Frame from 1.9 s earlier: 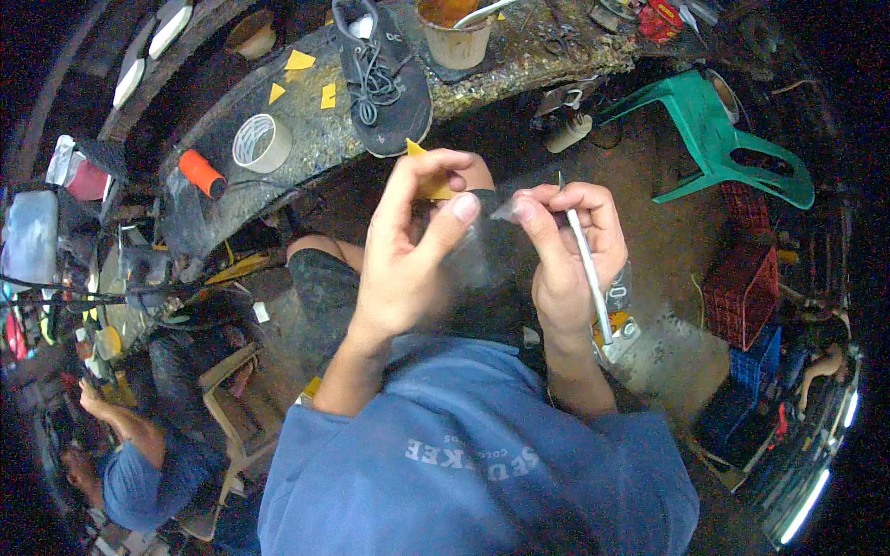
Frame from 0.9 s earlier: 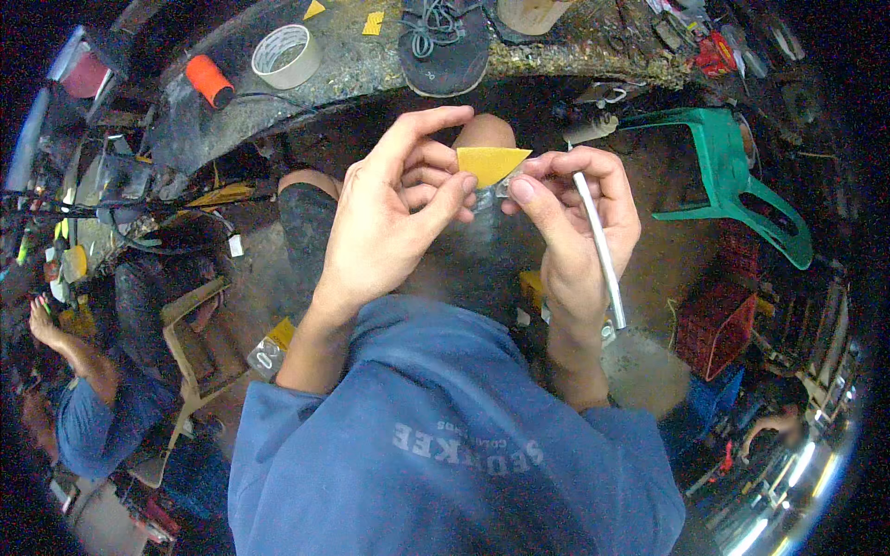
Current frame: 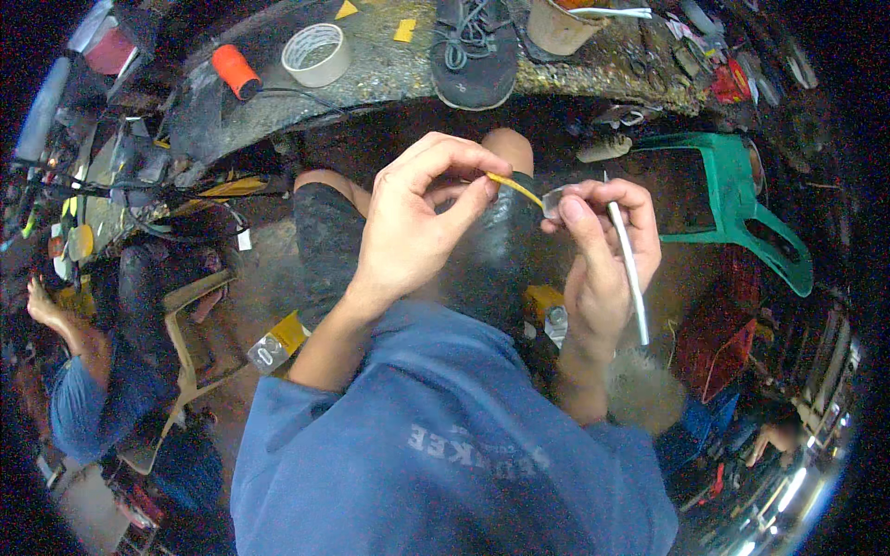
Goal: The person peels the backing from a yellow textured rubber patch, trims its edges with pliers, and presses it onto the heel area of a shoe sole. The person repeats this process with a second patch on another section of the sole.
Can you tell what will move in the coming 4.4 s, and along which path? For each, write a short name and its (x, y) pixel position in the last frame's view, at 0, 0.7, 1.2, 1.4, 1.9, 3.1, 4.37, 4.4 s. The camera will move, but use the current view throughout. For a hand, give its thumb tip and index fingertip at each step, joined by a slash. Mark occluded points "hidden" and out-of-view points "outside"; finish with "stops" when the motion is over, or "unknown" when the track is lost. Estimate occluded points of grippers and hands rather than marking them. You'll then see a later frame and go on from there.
yellow textured rubber patch: (517, 188) (517, 167) (528, 173) (533, 178) (531, 180) stops
small clear plastic piece: (553, 203) (559, 200) (542, 200) (540, 199) (530, 197) (530, 201) (533, 207) (533, 208)
silver pen: (630, 268) (634, 265) (621, 269) (615, 272) (605, 271) (602, 276) stops
left hand: (488, 181)/(501, 164) (489, 184)/(499, 155) (509, 187)/(507, 145) (507, 184)/(513, 150) (502, 180)/(517, 152) (512, 189)/(519, 153) (521, 205)/(520, 160) (520, 204)/(520, 161)
right hand: (569, 203)/(597, 184) (576, 200)/(602, 180) (563, 195)/(594, 178) (558, 193)/(593, 179) (547, 190)/(584, 177) stops

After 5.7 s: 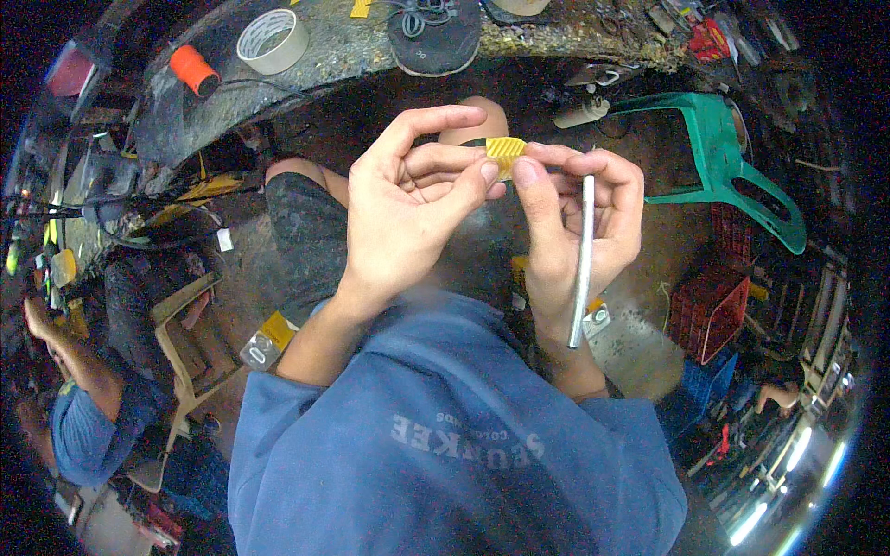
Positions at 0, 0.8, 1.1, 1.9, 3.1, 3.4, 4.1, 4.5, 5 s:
yellow textured rubber patch: (505, 153) (490, 165) (505, 150) (497, 149) (492, 175) (487, 170) (501, 168) (498, 172) (500, 176)
small clear plastic piece: (505, 171) hidden hidden hidden (497, 176) (498, 175) (518, 196) (510, 197) (507, 203)
silver pen: (584, 257) (606, 222) (615, 227) (582, 250) (589, 254) (582, 260) (611, 259) (597, 267) (596, 268)
left hand: (491, 168)/(473, 114) (466, 150)/(462, 98) (496, 180)/(467, 110) (485, 182)/(480, 126) (493, 200)/(503, 131) (483, 196)/(493, 131) (482, 179)/(499, 131) (468, 162)/(497, 133) (468, 163)/(502, 138)
right hand: (528, 165)/(575, 156) (511, 173)/(545, 155) (526, 166)/(558, 147) (518, 154)/(568, 154) (520, 168)/(548, 163) (523, 168)/(552, 169) (533, 169)/(580, 160) (529, 170)/(574, 166) (523, 180)/(577, 170)

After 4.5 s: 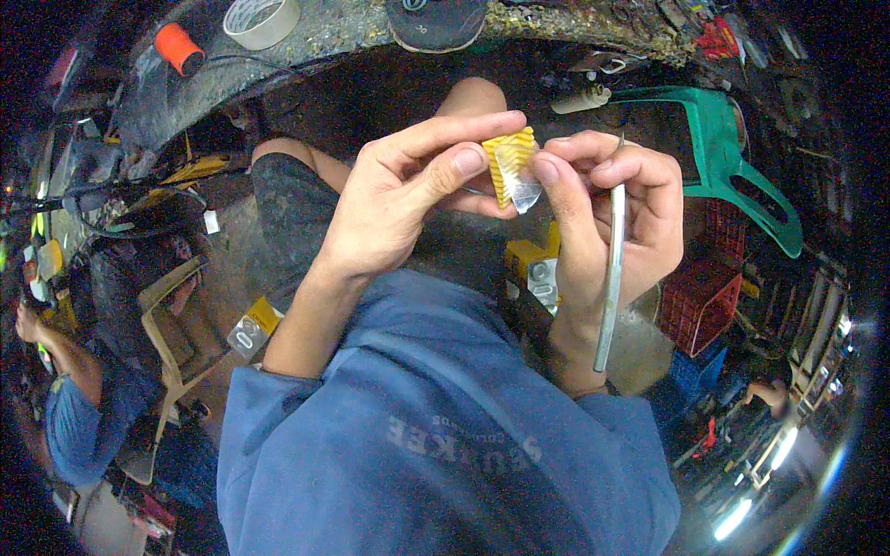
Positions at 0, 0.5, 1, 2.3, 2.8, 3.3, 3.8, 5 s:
yellow textured rubber patch: (509, 160) (511, 164) (514, 167) (524, 175) stops
small clear plastic piece: (523, 188) (521, 194) (523, 198) (529, 214) stops
silver pen: (613, 268) (614, 270) (615, 272) (619, 292) (617, 294) stops
left hand: (478, 147)/(509, 117) (479, 148)/(514, 123) (479, 151)/(515, 125) (502, 193)/(523, 136) (502, 189)/(522, 140) (499, 184)/(517, 139) (484, 173)/(521, 133) (499, 195)/(521, 135)
right hand: (545, 160)/(595, 158) (538, 170)/(599, 164) (541, 170)/(601, 166) (547, 193)/(608, 196) (544, 195)/(605, 198) (543, 189)/(603, 196) (541, 192)/(608, 193) (539, 196)/(606, 199)

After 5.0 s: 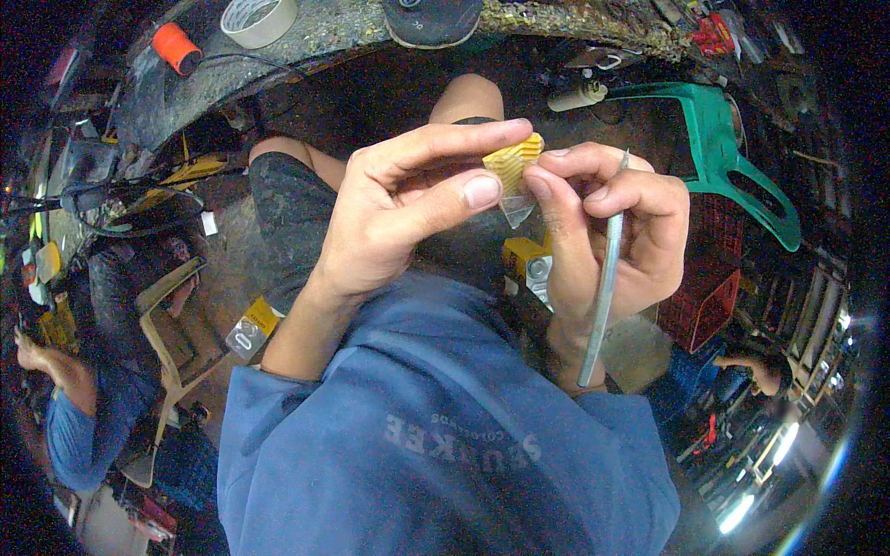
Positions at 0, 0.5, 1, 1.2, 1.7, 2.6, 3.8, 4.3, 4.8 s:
yellow textured rubber patch: (513, 161) (513, 159) (516, 157) (518, 157) (519, 156) (514, 153) (489, 148) (468, 119) (471, 124)
silver pen: (606, 285) (598, 287) (590, 291) (585, 293) (611, 262) (616, 246) (593, 257) (546, 271) (515, 249)
left hand: (489, 184)/(511, 126) (494, 180)/(508, 130) (499, 181)/(511, 132) (498, 181)/(511, 132) (493, 178)/(508, 131) (493, 165)/(499, 130) (470, 134)/(459, 97) (469, 125)/(446, 84) (477, 128)/(450, 94)
right hand: (530, 184)/(597, 186) (532, 177)/(594, 188) (531, 172)/(592, 187) (535, 170)/(594, 191) (514, 174)/(590, 156) (517, 173)/(571, 152) (531, 160)/(559, 159) (509, 158)/(525, 139) (499, 149)/(509, 131)

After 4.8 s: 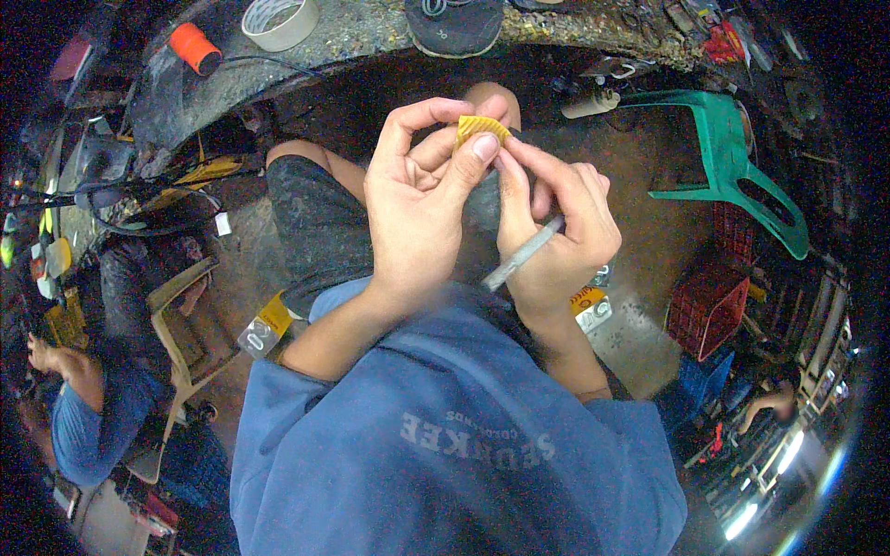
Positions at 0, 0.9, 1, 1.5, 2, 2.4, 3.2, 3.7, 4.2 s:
yellow textured rubber patch: (481, 131) (481, 140) (482, 148) (481, 160) (477, 159) (484, 171) (482, 153) (487, 144) (487, 141)
silver pen: (523, 253) (610, 230) (610, 238) (629, 233) (622, 226) (612, 233) (612, 238) (608, 227) (589, 255)
left hand: (487, 135)/(461, 102) (482, 160)/(417, 64) (478, 169)/(419, 68) (481, 183)/(434, 83) (482, 172)/(443, 92) (476, 171)/(462, 133) (468, 192)/(463, 169) (490, 194)/(478, 142) (464, 159)/(474, 125)
right hand: (508, 156)/(517, 138) (496, 163)/(509, 129) (494, 166)/(507, 132) (508, 163)/(512, 147) (510, 164)/(506, 155) (509, 167)/(509, 162) (507, 153)/(507, 163) (513, 149)/(508, 150) (516, 148)/(529, 122)

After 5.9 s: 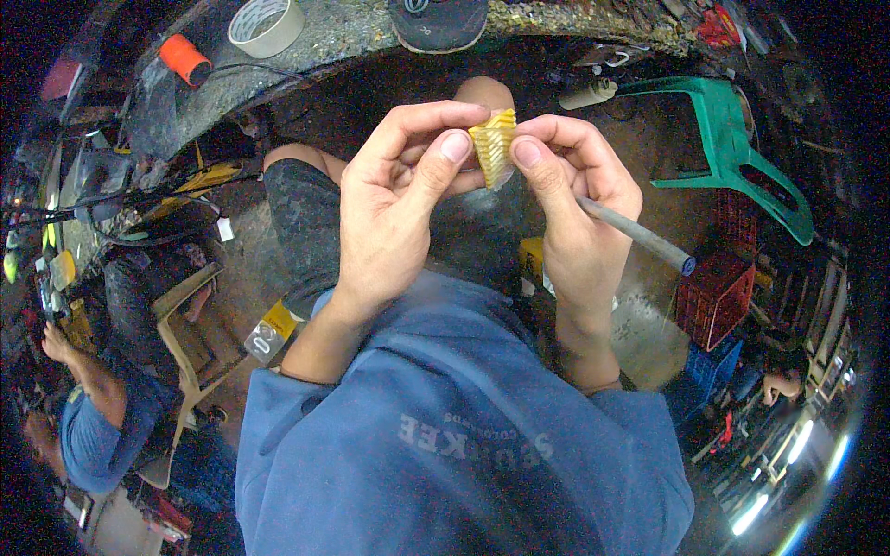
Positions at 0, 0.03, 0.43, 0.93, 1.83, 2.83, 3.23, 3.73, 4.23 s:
silver pen: (636, 234) (636, 234) (632, 235) (630, 236) (630, 237) (598, 258) (596, 257) (627, 222) (644, 205)
left hand: (456, 135)/(472, 109) (456, 136)/(472, 110) (459, 141)/(471, 113) (479, 159)/(468, 111) (477, 156)/(468, 113) (476, 151)/(462, 108) (477, 153)/(464, 111) (470, 150)/(461, 112) (478, 153)/(461, 109)
right hand: (522, 145)/(520, 126) (521, 146)/(519, 126) (520, 145)/(519, 125) (520, 143)/(521, 127) (519, 142)/(521, 126) (510, 144)/(523, 138) (514, 142)/(546, 121) (512, 142)/(533, 120) (515, 133)/(519, 121)

